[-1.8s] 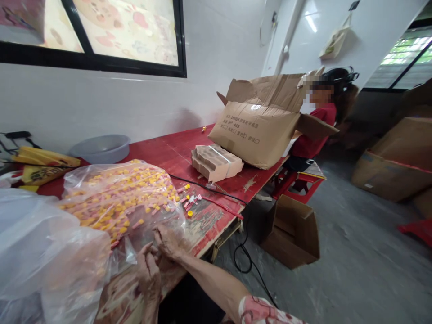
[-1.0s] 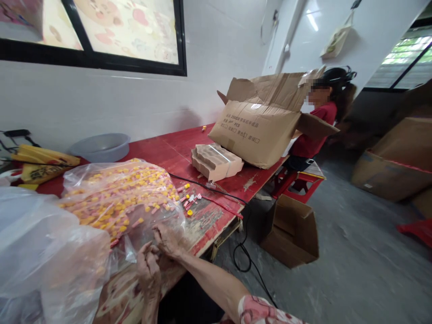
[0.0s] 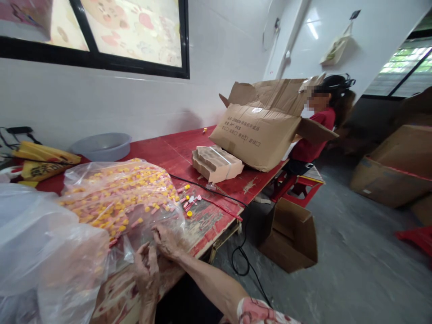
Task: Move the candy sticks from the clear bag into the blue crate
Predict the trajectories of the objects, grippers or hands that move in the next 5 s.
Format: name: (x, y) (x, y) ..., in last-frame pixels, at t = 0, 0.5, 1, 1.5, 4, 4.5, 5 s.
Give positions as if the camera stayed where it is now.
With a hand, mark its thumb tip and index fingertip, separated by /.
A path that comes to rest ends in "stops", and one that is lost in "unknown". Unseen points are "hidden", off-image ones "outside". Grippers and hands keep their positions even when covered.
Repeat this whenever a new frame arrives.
left hand: (152, 245)/(148, 245) (150, 252)/(148, 246) (149, 254)/(153, 247) (152, 257)/(159, 246) (39, 323)/outside (98, 273)/(85, 277) (130, 257)/(130, 258)
right hand: (156, 234)/(147, 231) (156, 234)/(146, 230) (156, 233)/(148, 231) (155, 229)/(150, 227) (139, 252)/(134, 254) (137, 252)/(134, 250) (141, 247)/(143, 246)

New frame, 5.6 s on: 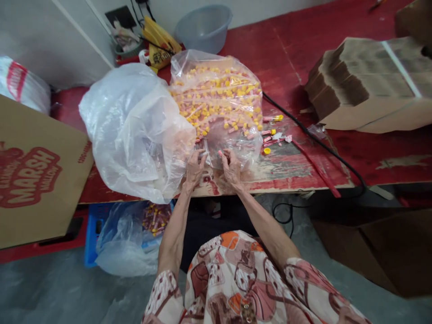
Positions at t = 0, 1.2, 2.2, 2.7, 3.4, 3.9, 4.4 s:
left hand: (204, 154)/(205, 152) (208, 154)/(208, 157) (217, 155)/(214, 158) (219, 156)/(217, 158) (222, 155)/(216, 147) (226, 162)/(226, 163) (225, 169)/(229, 161)
right hand: (221, 153)/(221, 151) (216, 159)/(213, 154) (225, 160)/(220, 152) (225, 159)/(219, 153) (238, 155)/(236, 149) (237, 156)/(234, 150) (233, 157)/(230, 153)

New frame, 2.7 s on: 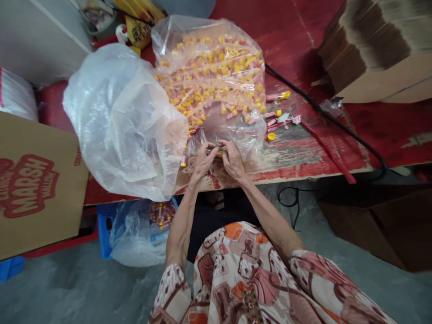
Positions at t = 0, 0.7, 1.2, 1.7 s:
left hand: (218, 146)/(216, 149) (221, 146)/(214, 137) (226, 153)/(226, 154) (226, 160)/(229, 151)
right hand: (224, 150)/(217, 143) (239, 144)/(236, 137) (237, 145)/(234, 139) (233, 146)/(229, 142)

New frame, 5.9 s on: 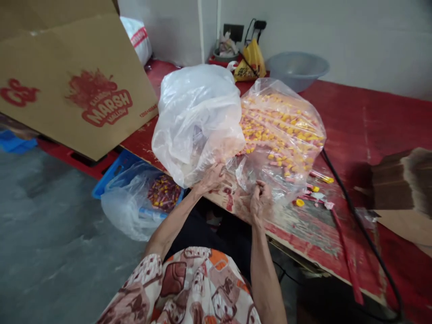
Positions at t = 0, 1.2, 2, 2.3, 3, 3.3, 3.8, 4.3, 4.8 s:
left hand: (220, 173)/(226, 165) (248, 191)/(253, 186) (246, 190)/(253, 188) (237, 180)/(242, 173) (227, 183)/(230, 173) (233, 181)/(238, 173) (239, 187)/(245, 172) (241, 189)/(247, 175) (243, 189)/(253, 180)

